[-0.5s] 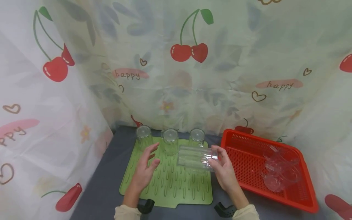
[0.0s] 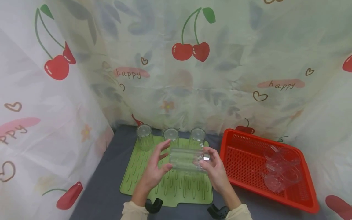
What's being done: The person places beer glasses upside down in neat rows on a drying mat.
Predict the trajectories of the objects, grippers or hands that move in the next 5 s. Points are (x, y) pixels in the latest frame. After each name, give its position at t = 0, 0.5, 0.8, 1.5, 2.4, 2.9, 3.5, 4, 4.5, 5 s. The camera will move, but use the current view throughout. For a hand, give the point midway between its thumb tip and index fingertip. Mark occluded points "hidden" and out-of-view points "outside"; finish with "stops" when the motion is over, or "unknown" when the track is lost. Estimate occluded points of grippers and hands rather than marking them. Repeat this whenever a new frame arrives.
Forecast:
clear glass beer mug: (189, 159) (184, 163) (184, 165) (182, 166) (179, 170) (167, 160) (154, 160) (148, 161) (145, 161) (144, 162)
left hand: (171, 150) (177, 152) (179, 155) (178, 159) (180, 160) (170, 153) (161, 152) (157, 153) (155, 153) (154, 154)
right hand: (200, 153) (196, 156) (196, 157) (193, 158) (190, 168) (205, 163) (219, 156) (230, 154) (234, 155) (237, 153)

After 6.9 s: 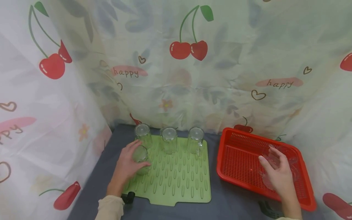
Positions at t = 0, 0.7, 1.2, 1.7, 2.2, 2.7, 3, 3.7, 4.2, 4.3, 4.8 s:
left hand: (148, 151) (136, 155) (135, 159) (137, 165) (137, 168) stops
right hand: (262, 150) (272, 154) (279, 155) (282, 155) (282, 153) (280, 154) (277, 154) (272, 159) (273, 160) (273, 161) (278, 159)

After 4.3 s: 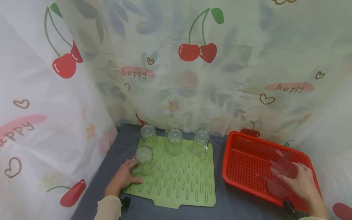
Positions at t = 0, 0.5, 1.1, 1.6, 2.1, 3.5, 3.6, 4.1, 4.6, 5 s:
clear glass beer mug: (286, 182) (286, 179) (283, 170) (280, 166) (272, 161) (243, 156) (242, 156) (238, 156) (234, 155) (225, 153)
right hand: (281, 166) (286, 164) (285, 157) (285, 156) (283, 152) (255, 146) (255, 147) (250, 147) (245, 147) (239, 146)

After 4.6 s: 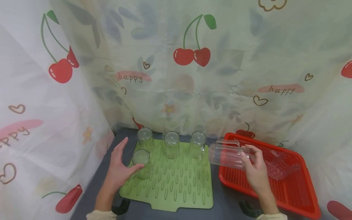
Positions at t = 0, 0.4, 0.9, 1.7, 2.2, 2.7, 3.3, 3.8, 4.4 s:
clear glass beer mug: (229, 156) (220, 154) (213, 156) (194, 162) (190, 164) (188, 166) (185, 168) (184, 167) (181, 163)
left hand: (137, 150) (147, 148) (161, 149) (178, 152) (183, 156) (183, 156) (182, 159) (182, 157) (180, 153)
right hand: (240, 148) (234, 147) (226, 147) (210, 152) (207, 153) (205, 157) (199, 158) (197, 158) (200, 159)

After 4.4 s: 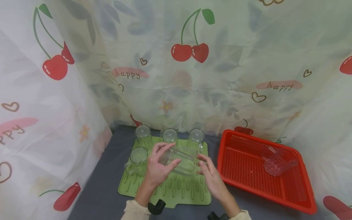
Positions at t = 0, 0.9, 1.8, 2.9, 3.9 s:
clear glass beer mug: (179, 161) (171, 160) (170, 163) stops
right hand: (198, 156) (221, 150) (230, 151) (232, 152) (247, 147)

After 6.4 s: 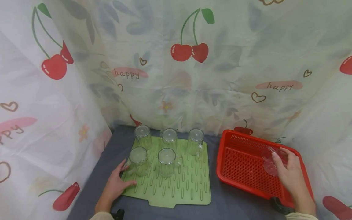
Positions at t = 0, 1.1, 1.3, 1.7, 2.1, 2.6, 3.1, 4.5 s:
left hand: (133, 168) (137, 174) stops

